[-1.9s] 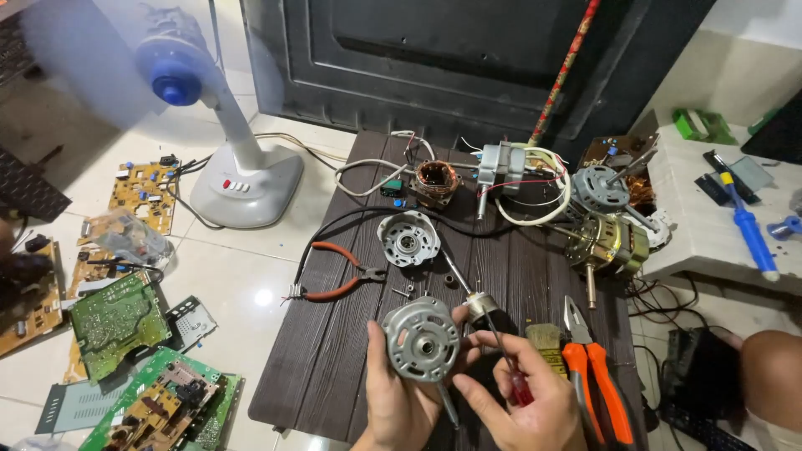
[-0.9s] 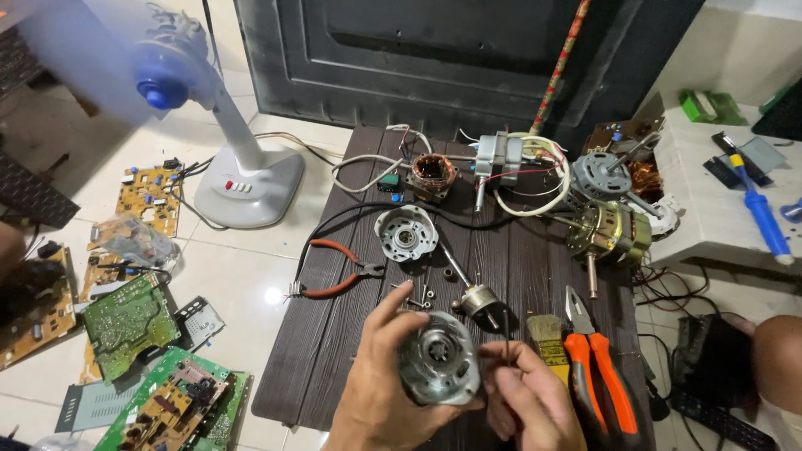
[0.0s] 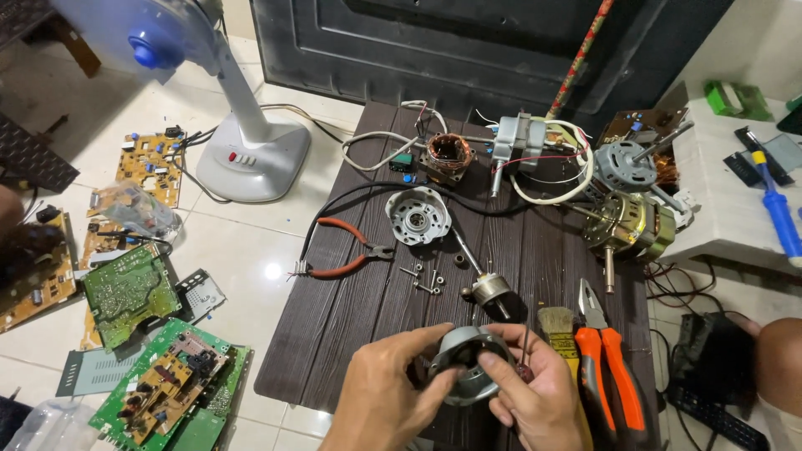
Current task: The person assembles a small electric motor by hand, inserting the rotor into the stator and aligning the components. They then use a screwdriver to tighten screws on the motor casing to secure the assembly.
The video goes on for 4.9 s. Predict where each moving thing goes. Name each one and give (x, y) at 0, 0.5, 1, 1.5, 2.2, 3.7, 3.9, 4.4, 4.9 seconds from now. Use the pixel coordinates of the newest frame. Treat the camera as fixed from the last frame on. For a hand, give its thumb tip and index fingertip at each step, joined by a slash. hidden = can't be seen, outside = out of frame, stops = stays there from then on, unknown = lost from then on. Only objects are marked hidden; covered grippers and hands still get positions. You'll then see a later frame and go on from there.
silver motor end cover with side rod: (470, 365) (472, 366) (471, 364) (470, 367) (373, 396) (384, 339) (386, 339) (399, 346) (405, 354)
red-handled screwdriver: (523, 362) (517, 356) (517, 355) (517, 349) hidden (459, 359) (458, 358) (485, 359) (494, 379)
left hand: (455, 369)/(450, 327) (460, 377)/(462, 326) (453, 370)/(460, 318) (467, 370)/(459, 314) (392, 363)/(397, 351) (404, 335)/(433, 325) (404, 335)/(436, 319) (416, 344)/(450, 327) (389, 350)/(458, 342)
right hand: (484, 360)/(483, 336) (472, 359)/(478, 349) (483, 351)/(483, 342) (467, 357)/(480, 348) (492, 380)/(469, 405) (456, 366)/(455, 358) (452, 368)/(449, 357) (483, 361)/(479, 348) (493, 385)/(496, 367)

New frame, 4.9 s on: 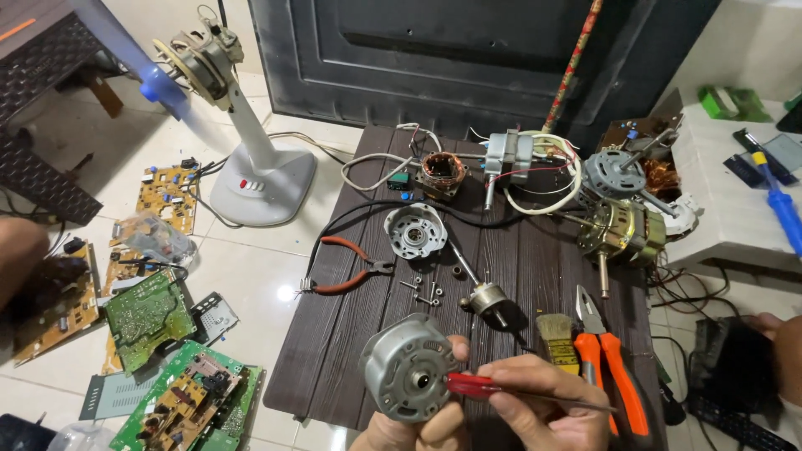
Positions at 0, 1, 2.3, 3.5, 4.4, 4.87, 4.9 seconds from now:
silver motor end cover with side rod: (410, 370) (424, 373) (499, 350) (453, 367) stops
silver motor end cover: (415, 232) (415, 232) (417, 236) (390, 223) (357, 207) (374, 217) (376, 219)
red-handled screwdriver: (491, 388) (485, 394) hidden hidden (505, 247) stops
left hand: (391, 363)/(457, 354) (431, 370)/(466, 358) (425, 286)/(393, 200) (407, 245)/(379, 177) (347, 199)/(360, 166) (362, 207)/(382, 172) (364, 209)/(386, 174)
right hand: (491, 394)/(493, 376) (481, 394)/(472, 388) (464, 386)/(495, 316) (528, 265)/(522, 253) (425, 195)/(440, 153) (461, 295)/(501, 280) (463, 305)/(507, 294)

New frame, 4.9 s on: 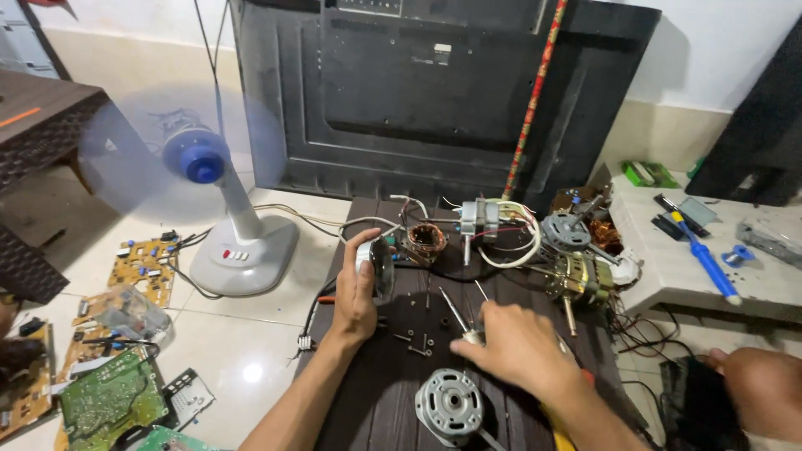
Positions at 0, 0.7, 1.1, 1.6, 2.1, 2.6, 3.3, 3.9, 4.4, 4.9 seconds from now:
silver motor end cover: (376, 269) (386, 280) (402, 287) (411, 279) (407, 283) (409, 277) (389, 273) (417, 290) (410, 290) (395, 298)
rotor with steel shaft: (474, 340) (492, 326) (463, 311) (440, 289) (419, 287) (444, 276) (532, 247) (448, 294) (428, 294) (407, 282)
left hand: (365, 262)/(378, 233) (370, 276)/(399, 239) (385, 289)/(412, 244) (403, 317)/(385, 230) (375, 299)/(423, 255) (382, 273)/(417, 248) (347, 248)/(399, 250) (392, 293)/(433, 262) (404, 305)/(427, 268) (394, 277)/(410, 285)
right hand: (451, 347)/(488, 335) (485, 350)/(487, 310) (450, 333)/(456, 287) (432, 312)/(441, 275) (414, 308)/(421, 269) (439, 296)/(453, 255) (542, 254)/(547, 226) (439, 319)/(446, 280) (427, 312)/(423, 286) (409, 294)/(390, 256)

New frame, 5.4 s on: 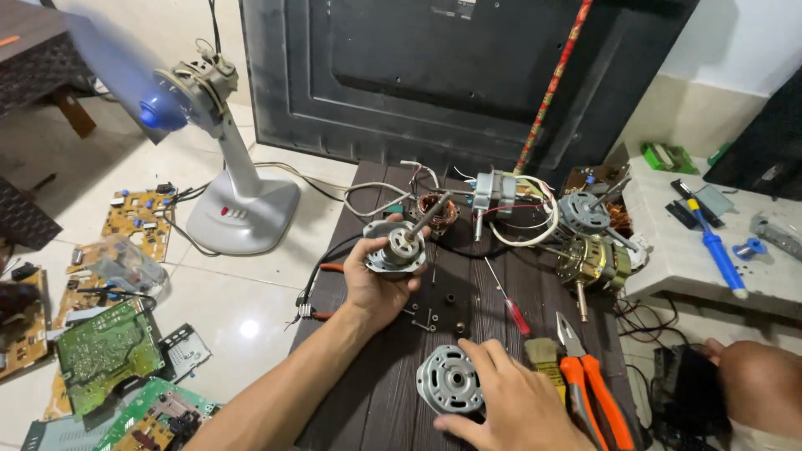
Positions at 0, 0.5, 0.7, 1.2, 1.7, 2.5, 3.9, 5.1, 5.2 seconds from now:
silver motor end cover with side rod: (452, 380) (490, 228) (462, 228) (441, 243) (428, 248) (533, 208) (464, 369) stops
silver motor end cover: (393, 254) (403, 262) (400, 263) (401, 269) (404, 272) (401, 259) (387, 254) (405, 261) (403, 258)
rotor with steel shaft: (402, 244) (414, 255) (411, 256) hidden hidden (407, 250) (394, 243) (422, 228) (421, 228)
copper-wound stator with wires: (434, 210) (434, 210) (434, 210) (434, 210) (434, 210) (434, 210) (472, 154) (422, 230) (421, 229)
left hand: (387, 241)/(399, 219) (398, 252)/(415, 229) (395, 250)/(414, 229) (401, 244)/(420, 235) (388, 236)/(443, 242) (364, 217)/(419, 229) (345, 227)/(395, 232) (393, 236)/(427, 245) (430, 274)/(425, 250)
right hand: (437, 424)/(463, 343) (476, 275)/(505, 189) (451, 273)/(475, 186) (433, 282)/(442, 200) (424, 280)/(427, 220) (528, 231)/(533, 183) (467, 128)/(461, 153) (422, 258)/(413, 199) (425, 258)/(413, 202)

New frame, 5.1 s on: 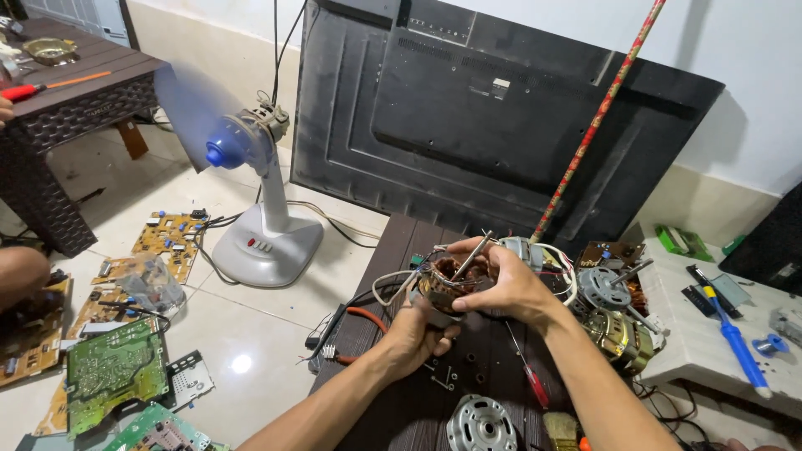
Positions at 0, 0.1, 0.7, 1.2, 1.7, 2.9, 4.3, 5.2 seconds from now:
silver motor end cover: (434, 309) (431, 306) (431, 303) (427, 297) (428, 293) (425, 285) (428, 295) (424, 304)
rotor with steel shaft: (452, 281) (451, 280) (455, 281) (451, 278) (457, 271) (436, 282) stops
copper-wound stator with wires: (452, 282) (452, 281) (454, 282) (448, 281) (453, 278) (525, 199) (462, 266) (439, 277)
left hand: (426, 285)/(454, 297) (456, 325)/(452, 301) (471, 326)/(449, 273) (469, 324)/(443, 274) (473, 313)/(442, 270) (438, 294)/(441, 259) (427, 286)/(453, 275) (405, 270)/(450, 285)
right hand: (455, 308)/(448, 253) (458, 309)/(448, 256) (462, 309)/(457, 253) (455, 316)/(450, 253) (460, 302)/(459, 247) (503, 227)/(543, 162) (474, 308)/(462, 308) (451, 314)/(444, 313)

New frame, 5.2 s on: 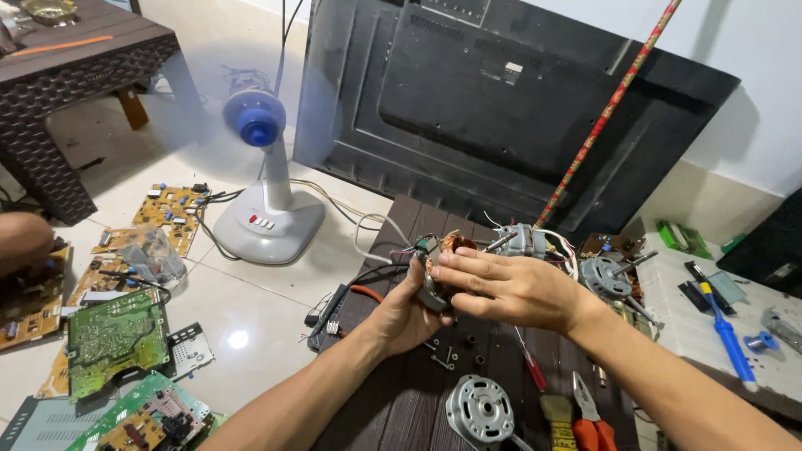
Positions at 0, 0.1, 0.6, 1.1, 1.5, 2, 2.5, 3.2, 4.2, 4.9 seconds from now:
silver motor end cover: (430, 291) (430, 293) (420, 290) (427, 289) (429, 287) (426, 289) (419, 285) (433, 276) (468, 286) (465, 284)
rotor with steel shaft: (442, 270) (442, 269) (441, 267) (435, 284) (437, 276) (449, 273) (457, 282) (468, 288) (473, 333) (467, 322)
copper-wound stator with wires: (450, 262) (450, 264) (436, 264) (466, 256) (473, 250) (450, 270) (452, 282) (459, 282) (464, 313) (459, 303)
left hand: (411, 256)/(456, 272) (417, 258)/(456, 271) (413, 251)/(442, 266) (420, 262)/(454, 277) (414, 255)/(455, 271) (411, 261)/(463, 271) (438, 312)/(452, 247) (463, 312)/(459, 270) (475, 350)/(479, 267) (466, 336)/(475, 262)
right hand: (459, 300)/(452, 299) (456, 303)/(450, 302) (471, 275)/(505, 220) (442, 271)/(465, 264) (453, 268)/(473, 249) (436, 293)/(458, 268) (434, 311)/(455, 267) (452, 316)/(483, 260) (499, 316)/(494, 296) (490, 312)/(495, 301)

